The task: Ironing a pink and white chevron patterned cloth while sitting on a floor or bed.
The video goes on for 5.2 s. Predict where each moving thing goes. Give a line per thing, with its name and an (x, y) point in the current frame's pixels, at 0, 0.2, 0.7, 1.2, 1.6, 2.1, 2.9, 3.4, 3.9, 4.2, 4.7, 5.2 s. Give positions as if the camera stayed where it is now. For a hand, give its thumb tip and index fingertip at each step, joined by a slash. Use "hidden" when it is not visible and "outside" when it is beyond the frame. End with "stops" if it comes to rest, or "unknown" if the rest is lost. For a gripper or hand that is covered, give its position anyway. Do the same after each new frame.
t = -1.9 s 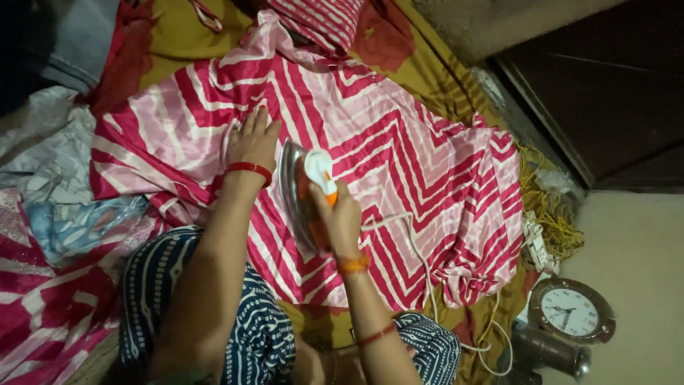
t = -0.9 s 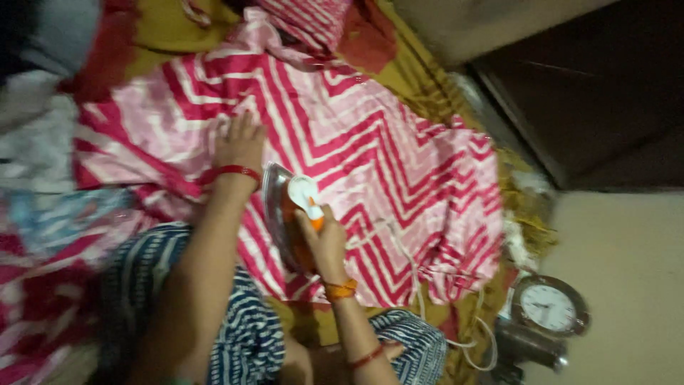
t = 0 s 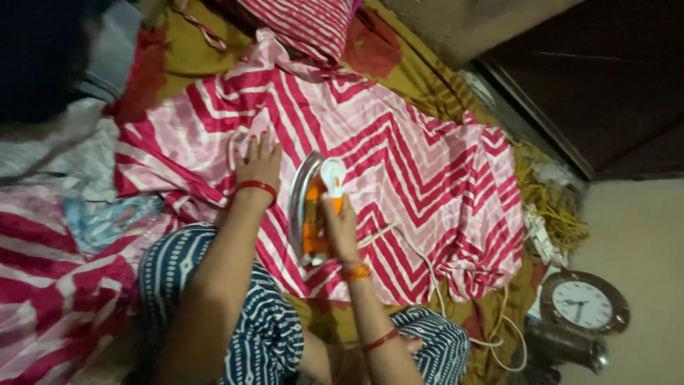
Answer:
orange and white electric iron: (316, 209) (311, 226) (323, 149) (323, 208) (326, 175) (344, 208) (393, 142) (387, 212) (417, 160) (416, 182) (414, 213) (431, 190)
left hand: (274, 179)/(277, 142) (271, 176)/(277, 143) (278, 159)/(279, 135) (276, 169)/(284, 136) (283, 153)/(289, 127) (308, 180)/(309, 151) (318, 177)/(311, 146) (317, 178)/(308, 149) (319, 175)/(312, 143) (319, 186)/(312, 155) (313, 173)/(308, 142) (308, 171)/(299, 141)
right hand: (326, 196)/(325, 203) (319, 214)/(318, 218) (332, 128)/(332, 139) (331, 197)/(332, 200) (336, 162)/(341, 164) (352, 194)/(356, 200) (408, 125)/(409, 134) (397, 204)/(401, 208) (430, 147)/(433, 152) (429, 171)/(432, 176) (428, 205)/(431, 210) (444, 181)/(447, 189)

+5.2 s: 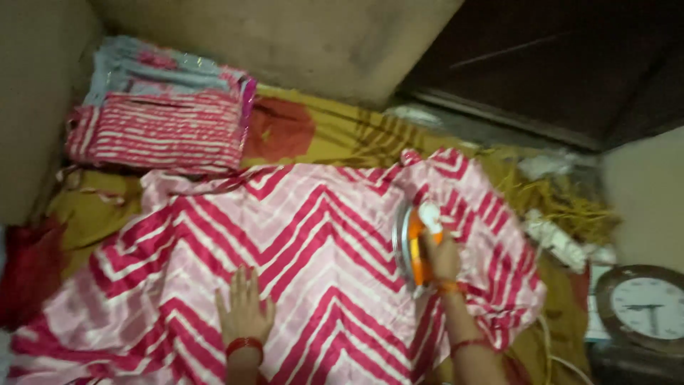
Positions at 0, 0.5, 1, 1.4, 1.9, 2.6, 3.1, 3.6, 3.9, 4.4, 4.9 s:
orange and white electric iron: (418, 244) (414, 301) (429, 233) (387, 287) (369, 239) (339, 286) (331, 223) (304, 277) (276, 286) (259, 215) (269, 287)
left hand: (272, 293)/(253, 266) (270, 293)/(252, 266) (273, 289)/(253, 261) (274, 291)/(257, 263) (276, 289)/(257, 262) (273, 296)/(258, 269) (257, 292)/(239, 267) (253, 296)/(234, 270) (250, 300)/(229, 276) (255, 299)/(232, 275) (252, 304)/(230, 279)
right hand: (424, 231)/(436, 233) (421, 290)/(431, 286) (436, 219)/(450, 215) (389, 274)/(402, 270) (368, 225)/(384, 222) (337, 275)/(353, 267) (329, 210)/(345, 202) (301, 267)/(317, 254) (277, 283)/(290, 267) (251, 202)/(272, 197) (269, 279)/(291, 270)

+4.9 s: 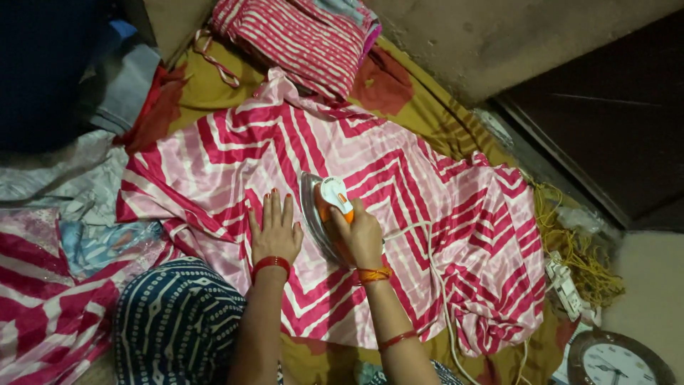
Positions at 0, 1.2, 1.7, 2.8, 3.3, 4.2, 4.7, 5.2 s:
orange and white electric iron: (327, 216) (341, 228) (362, 162) (397, 173) (395, 203) (433, 183) (422, 240) (465, 195)
right hand: (333, 209)/(351, 210) (345, 222)/(361, 225) (366, 149)/(379, 149) (404, 157)/(418, 159) (403, 191)/(414, 198) (443, 169)/(450, 172) (433, 230)/(442, 238) (475, 181)/(485, 188)

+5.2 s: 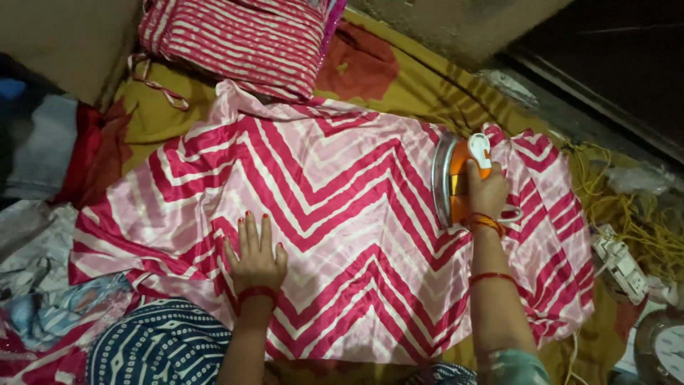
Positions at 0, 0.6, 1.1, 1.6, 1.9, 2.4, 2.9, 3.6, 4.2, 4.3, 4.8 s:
orange and white electric iron: (460, 179) (439, 249) (470, 205) (421, 262) (418, 249) (437, 185) (397, 247) (414, 185) (382, 234) (385, 225) (396, 177)
left hand: (276, 244)/(262, 215) (275, 246)/(260, 217) (275, 245)/(259, 216) (281, 246)/(264, 218) (279, 246)/(265, 217) (283, 245)/(267, 215) (284, 245)/(270, 216) (286, 245)/(272, 215) stops
right hand: (468, 161)/(484, 166) (447, 238)/(460, 244) (479, 190)/(491, 194) (428, 253)/(442, 253) (424, 240)/(437, 245) (444, 169)/(457, 172) (402, 235)/(416, 238) (421, 166)/(434, 168) (385, 226)/(403, 224) (389, 215)/(407, 211) (401, 161)/(417, 163)

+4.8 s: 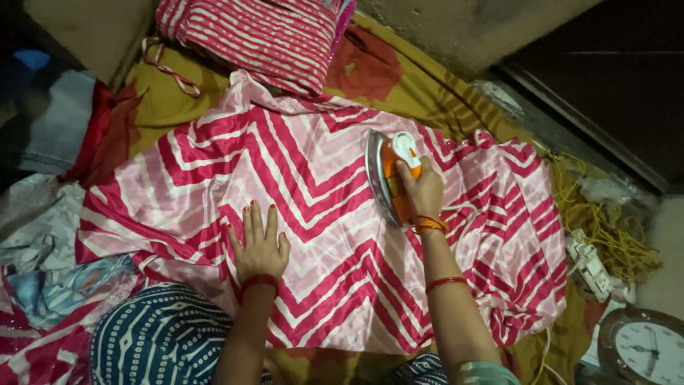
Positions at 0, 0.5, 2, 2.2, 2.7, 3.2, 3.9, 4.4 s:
orange and white electric iron: (393, 178) (345, 245) (298, 237) (300, 228) (306, 257) (301, 239) (306, 222) (303, 224)
left hand: (283, 234)/(272, 205) (280, 236)/(269, 207) (302, 235)/(296, 239) (306, 225)/(301, 221) (335, 245)/(315, 238) (330, 236)/(316, 218) (335, 216)/(313, 202) (333, 223)/(312, 204)
right hand: (400, 162)/(415, 166) (349, 240)/(366, 233) (303, 231)/(322, 234) (304, 223)/(316, 207) (336, 319)/(336, 319) (378, 261)/(395, 244) stops

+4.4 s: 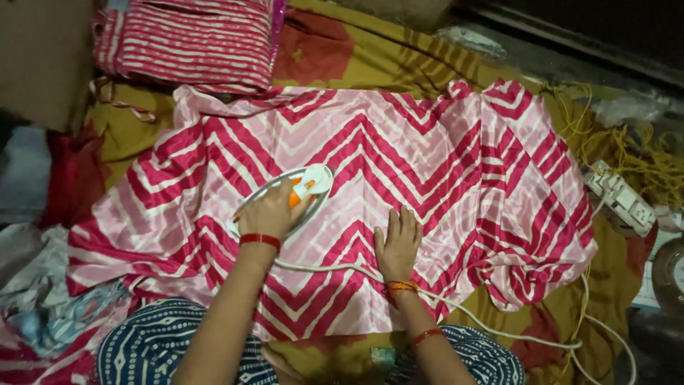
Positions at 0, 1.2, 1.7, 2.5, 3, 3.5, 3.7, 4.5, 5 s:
orange and white electric iron: (284, 204) (340, 201) (357, 193) (375, 200) (386, 218) (390, 203) (396, 173) (378, 238) (386, 197)
left hand: (312, 197)/(290, 184) (363, 202)/(341, 193) (377, 184)/(360, 173) (390, 194)/(376, 179) (397, 217)/(387, 194) (400, 198)/(388, 180) (408, 166)/(393, 149) (384, 234)/(370, 221) (396, 188)/(381, 174)
right hand: (376, 228)/(394, 210) (402, 236)/(422, 217) (403, 234)/(421, 216) (415, 235)/(431, 219) (418, 233)/(434, 217) stops

